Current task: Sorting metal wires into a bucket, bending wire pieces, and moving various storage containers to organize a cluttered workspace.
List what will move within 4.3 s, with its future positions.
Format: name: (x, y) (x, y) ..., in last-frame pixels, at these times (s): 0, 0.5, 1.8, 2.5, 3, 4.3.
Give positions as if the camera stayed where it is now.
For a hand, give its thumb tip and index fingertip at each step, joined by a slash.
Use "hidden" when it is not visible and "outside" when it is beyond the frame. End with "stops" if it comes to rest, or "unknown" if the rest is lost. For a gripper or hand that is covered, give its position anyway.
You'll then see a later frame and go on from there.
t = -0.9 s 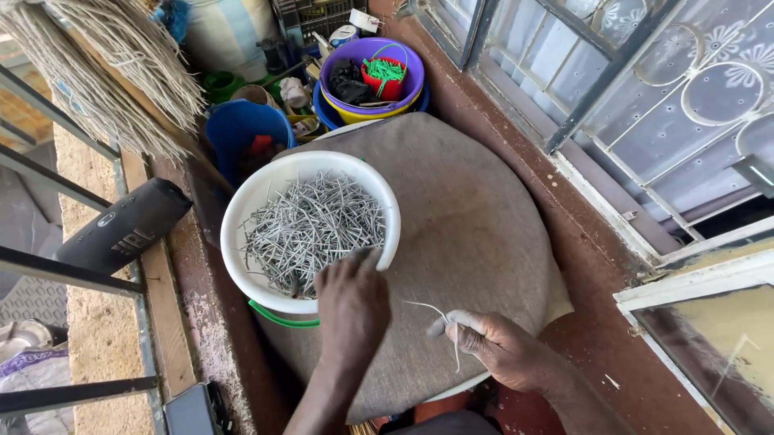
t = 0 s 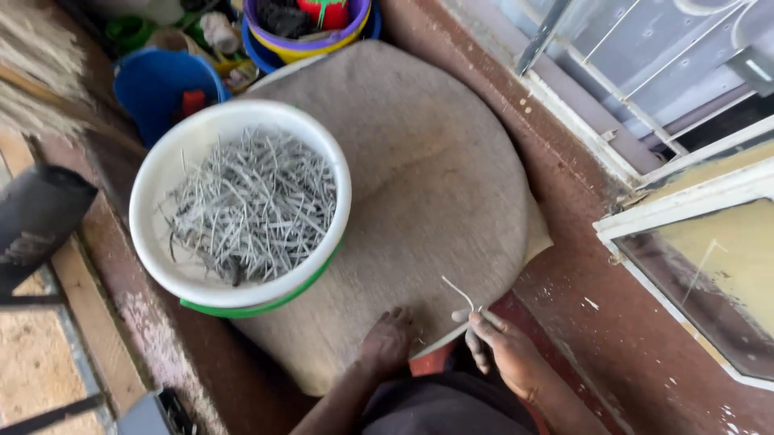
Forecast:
bent grey wire piece: (467, 300) (433, 286) (430, 275) (417, 285) (415, 281) (387, 276)
left hand: (419, 342)/(419, 338) (302, 236)/(302, 225) (399, 290)/(419, 307) (413, 302)/(415, 298) (405, 317)/(407, 324) (308, 241)/(302, 224)
right hand: (473, 314)/(452, 318) (446, 315)/(426, 308) (457, 276)/(445, 267) (424, 275)/(443, 322) (432, 263)/(455, 300) (419, 285)/(398, 289)

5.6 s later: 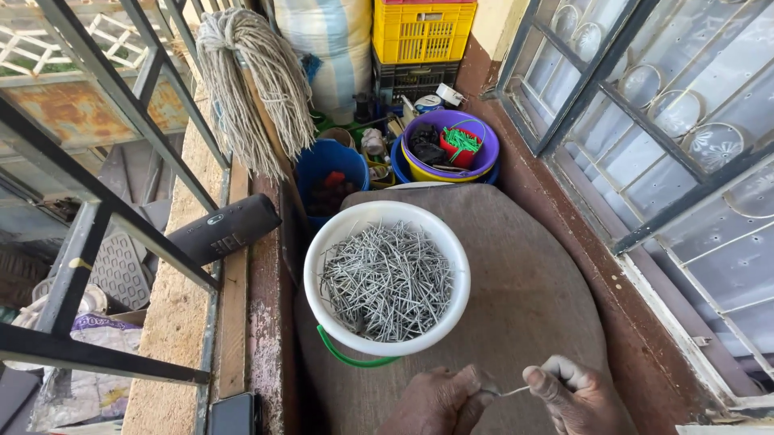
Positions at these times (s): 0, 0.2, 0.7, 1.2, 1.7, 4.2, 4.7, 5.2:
white bucket of wire pieces with green handle: (386, 279) (386, 279) (386, 279) (386, 279) (390, 279) hidden hidden (323, 255)
left hand: (490, 394)/(490, 398) (489, 382)/(502, 386) (491, 385)/(499, 393) (471, 374)/(470, 381) (329, 284)/(326, 253) unknown
right hand: (531, 376)/(548, 400) (518, 364)/(518, 400) (493, 353)/(485, 363) (467, 338)/(478, 370) (474, 305)/(471, 300) outside outside outside

